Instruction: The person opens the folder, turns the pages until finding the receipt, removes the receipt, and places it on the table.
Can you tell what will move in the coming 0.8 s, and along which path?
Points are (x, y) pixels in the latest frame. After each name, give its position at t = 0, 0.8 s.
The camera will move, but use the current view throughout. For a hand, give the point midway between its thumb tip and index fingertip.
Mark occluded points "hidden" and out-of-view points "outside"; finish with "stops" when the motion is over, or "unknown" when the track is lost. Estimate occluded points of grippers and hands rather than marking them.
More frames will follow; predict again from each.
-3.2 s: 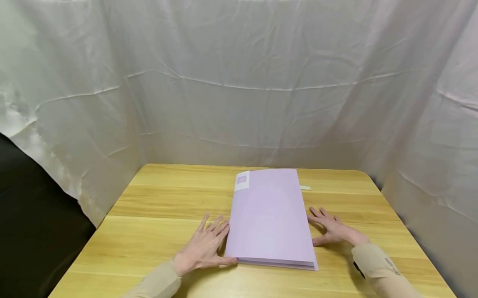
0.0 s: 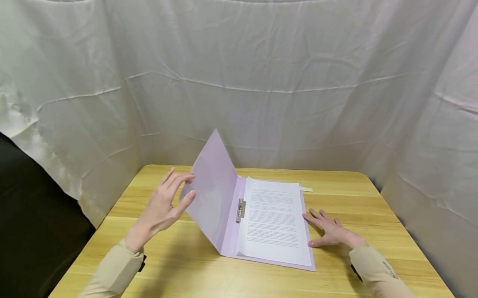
left hand: (196, 186) (203, 200)

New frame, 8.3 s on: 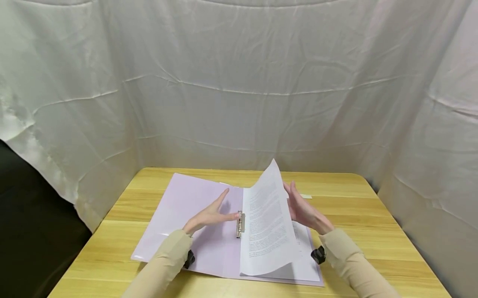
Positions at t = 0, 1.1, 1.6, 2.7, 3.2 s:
fully printed white page: (269, 222) (251, 217) (248, 217) (233, 220) (225, 222)
left hand: (235, 201) (244, 188) (244, 185) (226, 194) (216, 198)
right hand: (285, 181) (274, 179) (270, 180) (275, 191) (278, 202)

